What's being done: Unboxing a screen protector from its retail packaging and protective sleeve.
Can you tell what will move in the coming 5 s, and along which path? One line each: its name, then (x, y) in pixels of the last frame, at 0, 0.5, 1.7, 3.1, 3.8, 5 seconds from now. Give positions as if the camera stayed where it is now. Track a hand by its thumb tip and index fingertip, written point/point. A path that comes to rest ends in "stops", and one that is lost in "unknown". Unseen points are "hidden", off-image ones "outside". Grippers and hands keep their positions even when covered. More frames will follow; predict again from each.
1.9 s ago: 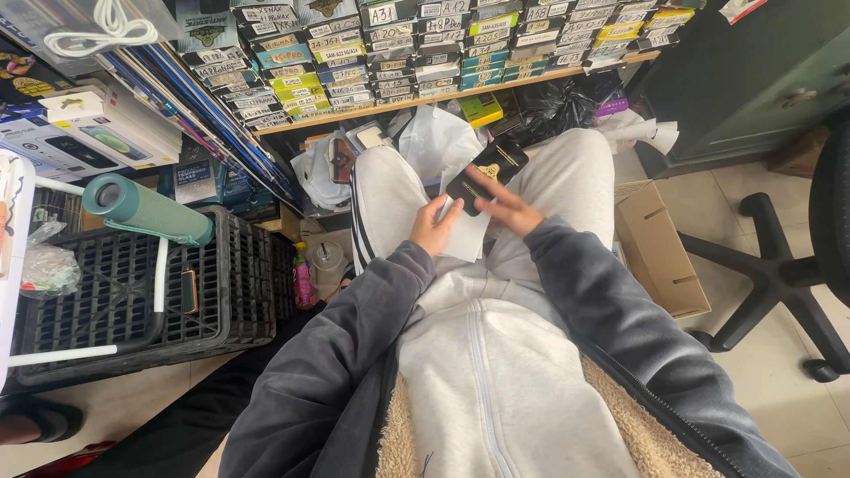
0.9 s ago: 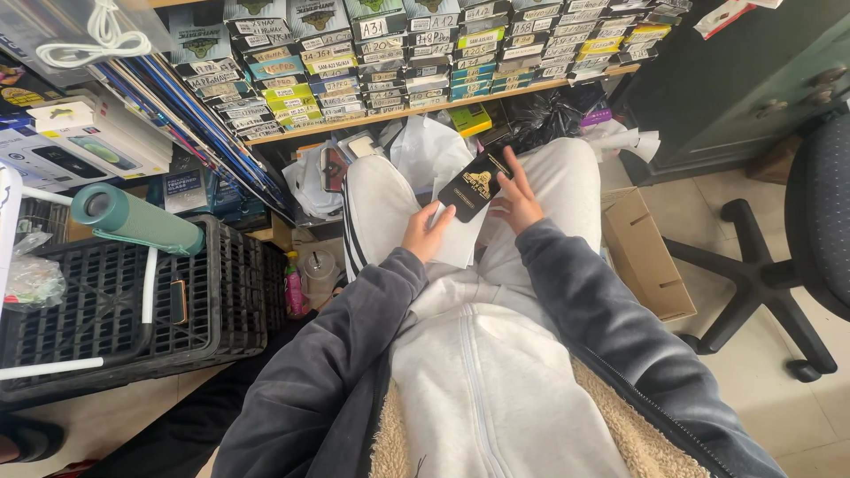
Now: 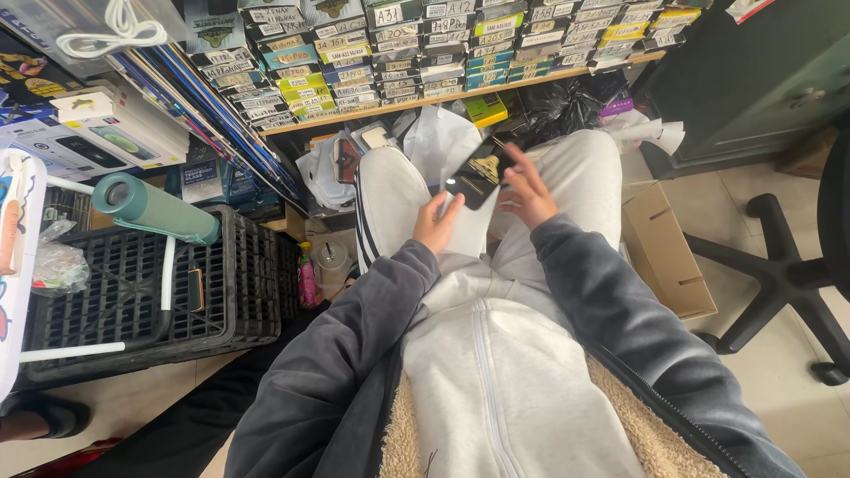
black screen protector with gold logo: (482, 171) (489, 178) (490, 177) (534, 153) (521, 157) (499, 176)
left hand: (461, 198)/(450, 195) (466, 202)/(462, 198) (464, 202)/(463, 197) (477, 207)/(473, 212) (479, 204)/(480, 209) (479, 207)/(481, 205)
right hand: (505, 169)/(509, 146) (469, 218)/(458, 192) (469, 203)/(459, 185) (540, 155)/(541, 155) (528, 162)/(527, 160) (511, 176)/(521, 143)

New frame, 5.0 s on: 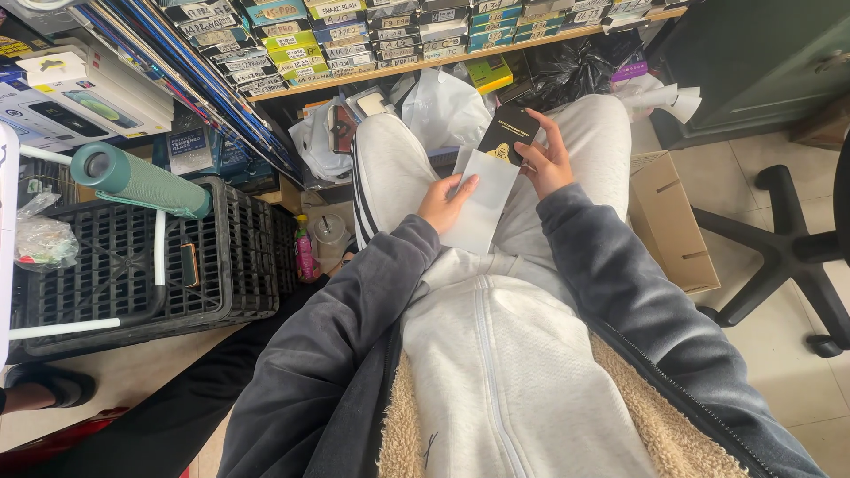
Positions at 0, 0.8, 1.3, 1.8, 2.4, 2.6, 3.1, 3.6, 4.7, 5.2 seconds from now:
translucent white sleeve: (479, 203) (485, 193) (481, 191) (586, 120) hidden hidden hidden hidden hidden hidden
stack of white sleeved screen protectors: (461, 170) (461, 168) (457, 164) (468, 194) (466, 194) (468, 193) (467, 194) (474, 189) (474, 172) (462, 171)
black screen protector with gold logo: hidden hidden hidden hidden hidden hidden hidden hidden (519, 156) (566, 130)
left hand: (481, 179)/(484, 177) (483, 180)/(484, 181) (479, 174)/(478, 171) (461, 172)/(476, 176) (461, 181)/(474, 178) (464, 181)/(477, 178) (459, 186)/(470, 175) (478, 186)/(478, 170) (496, 188)/(488, 198) (485, 185)/(478, 186)
right hand: (517, 146)/(527, 110) (523, 144)/(535, 113) (502, 154)/(499, 140) (635, 114)/(645, 96) (643, 264)/(646, 262) (623, 269)/(622, 267) (647, 206)/(643, 200) (504, 162)/(505, 145) (535, 141)/(532, 145) (591, 126)/(583, 128)

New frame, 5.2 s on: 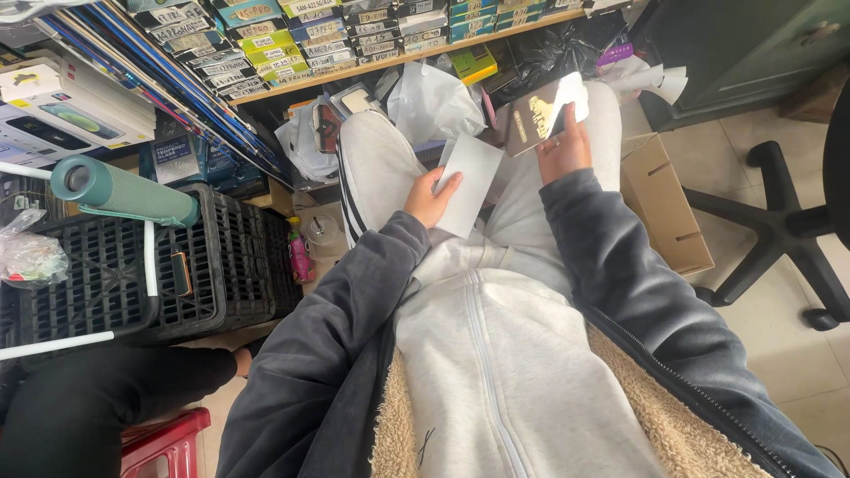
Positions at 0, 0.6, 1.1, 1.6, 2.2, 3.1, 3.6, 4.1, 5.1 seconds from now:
stack of white sleeved screen protectors: (445, 159) (445, 176) (447, 170) (446, 167) (446, 169) (436, 175) (427, 169) (437, 165) (437, 172)
black screen protector with gold logo: (547, 113) (491, 146) (489, 145) (488, 147) (488, 146) (482, 144) (461, 135) (478, 141) (484, 146)
translucent white sleeve: (466, 185) (466, 206) (467, 208) (465, 208) (465, 208) (463, 200) (454, 197) (457, 200) (455, 207)
left hand: (468, 172)/(462, 174) (467, 169)/(463, 172) (461, 170)/(460, 168) (464, 171)/(465, 171) (453, 171)/(456, 171) (455, 165)/(445, 161) (442, 159)/(429, 161) (450, 164)/(437, 163) (450, 175)/(453, 171)
right hand: (572, 108)/(564, 110) (510, 129)/(519, 98) (491, 142)/(489, 113) (475, 179)/(459, 161) (474, 174)/(459, 153) (500, 137)/(518, 100) (469, 183)/(453, 179) (479, 156)/(481, 120) (470, 167)/(458, 151)

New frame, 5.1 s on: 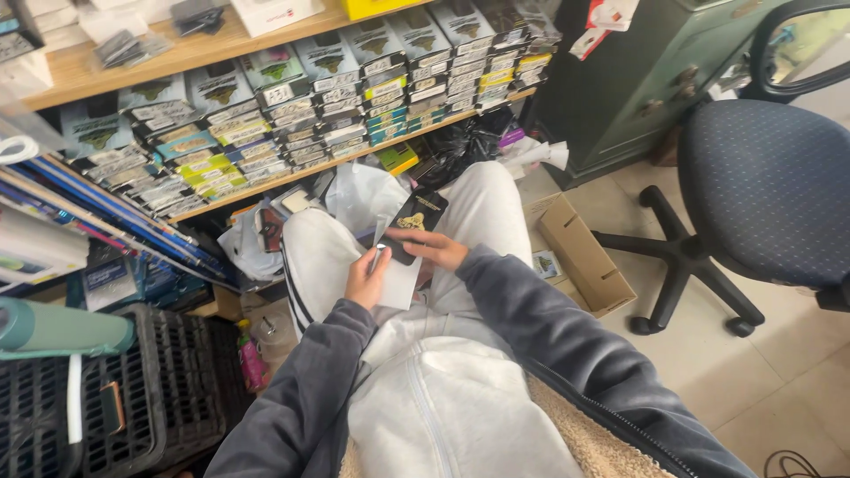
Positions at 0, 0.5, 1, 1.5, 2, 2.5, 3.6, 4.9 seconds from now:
black screen protector with gold logo: (413, 223) (412, 223) (418, 228) (416, 228) (409, 223) (397, 223) (391, 219) (412, 225)
left hand: (389, 252)/(392, 248) (383, 254)/(383, 253) (399, 249)/(388, 251) (397, 246)/(388, 245) (393, 244)/(390, 243) (383, 241)/(378, 240) (379, 239)/(373, 239) (394, 251)/(393, 246)
right hand: (404, 243)/(392, 230) (403, 260)/(388, 232) (421, 215)/(430, 185) (422, 219)/(424, 190) (400, 246)/(388, 236) (400, 269)/(382, 241) (410, 237)/(398, 231) (399, 263)/(383, 241)

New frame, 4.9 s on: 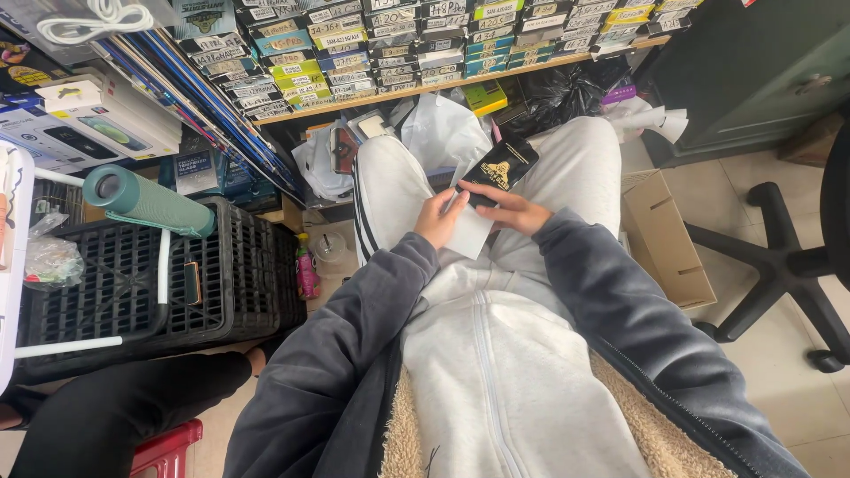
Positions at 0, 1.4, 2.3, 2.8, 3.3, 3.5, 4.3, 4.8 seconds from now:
black screen protector with gold logo: (498, 173) (479, 160) (492, 170) (494, 172) (486, 167) (477, 159) (477, 161) (496, 172)
left hand: (467, 197)/(466, 192) (452, 185)/(443, 183) (462, 195)/(463, 196) (464, 194)/(461, 189) (461, 190)/(454, 186) (458, 184)/(454, 178) (453, 187)/(450, 182) (459, 194)/(461, 191)
right hand: (476, 210)/(463, 185) (477, 210)/(460, 197) (481, 192)/(468, 174) (474, 211)/(460, 183) (499, 172)/(500, 143) (477, 204)/(460, 187) (481, 199)/(466, 198) (503, 165)/(511, 136)

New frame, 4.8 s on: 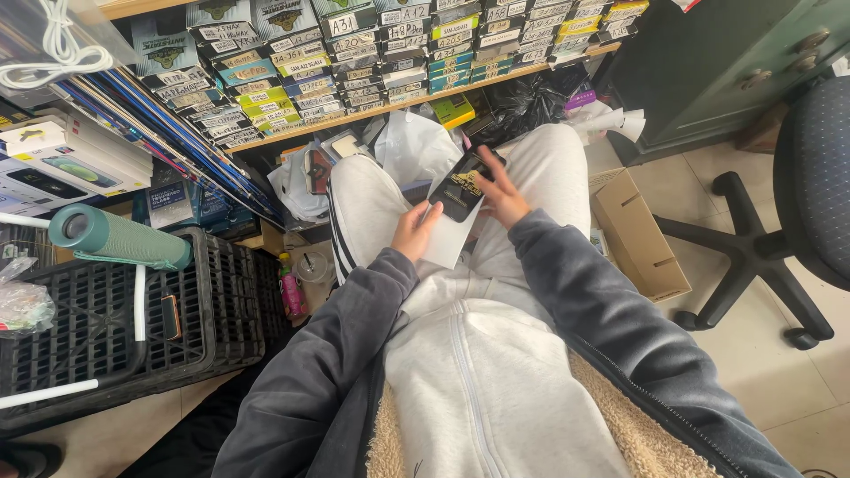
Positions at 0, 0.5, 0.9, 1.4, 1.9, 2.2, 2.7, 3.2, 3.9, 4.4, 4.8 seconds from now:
stack of white sleeved screen protectors: (428, 207) (430, 213) (427, 211) (427, 208) (431, 198) (426, 200) (425, 198) (432, 197) (429, 190) (437, 220) (440, 219)
black screen protector with gold logo: (467, 182) (471, 188) (468, 182) (468, 178) (461, 193) (492, 161) (480, 161) (477, 170) hidden hidden hidden
translucent white sleeve: (448, 240) (450, 244) (446, 244) (449, 239) (446, 249) (447, 231) (448, 229) (452, 226) (448, 225) (537, 140) (632, 228)
left hand: (435, 206)/(437, 202) (444, 208)/(441, 206) (445, 207)/(446, 201) (443, 208)/(444, 210) (451, 198)/(452, 204) (446, 204)/(443, 207) (442, 203)/(445, 206) (451, 204)/(455, 211) (449, 200)/(449, 203) (425, 201)/(446, 205) (434, 206)/(452, 208)
right hand: (473, 175)/(479, 146) (481, 172)/(487, 145) (452, 215)/(438, 194) (482, 171)/(488, 157) (466, 182)/(466, 183) (504, 157)/(513, 158) (488, 163)/(491, 152) (486, 169)/(497, 150) (466, 194)/(462, 182) (578, 140)/(589, 117) (642, 240)/(648, 232)

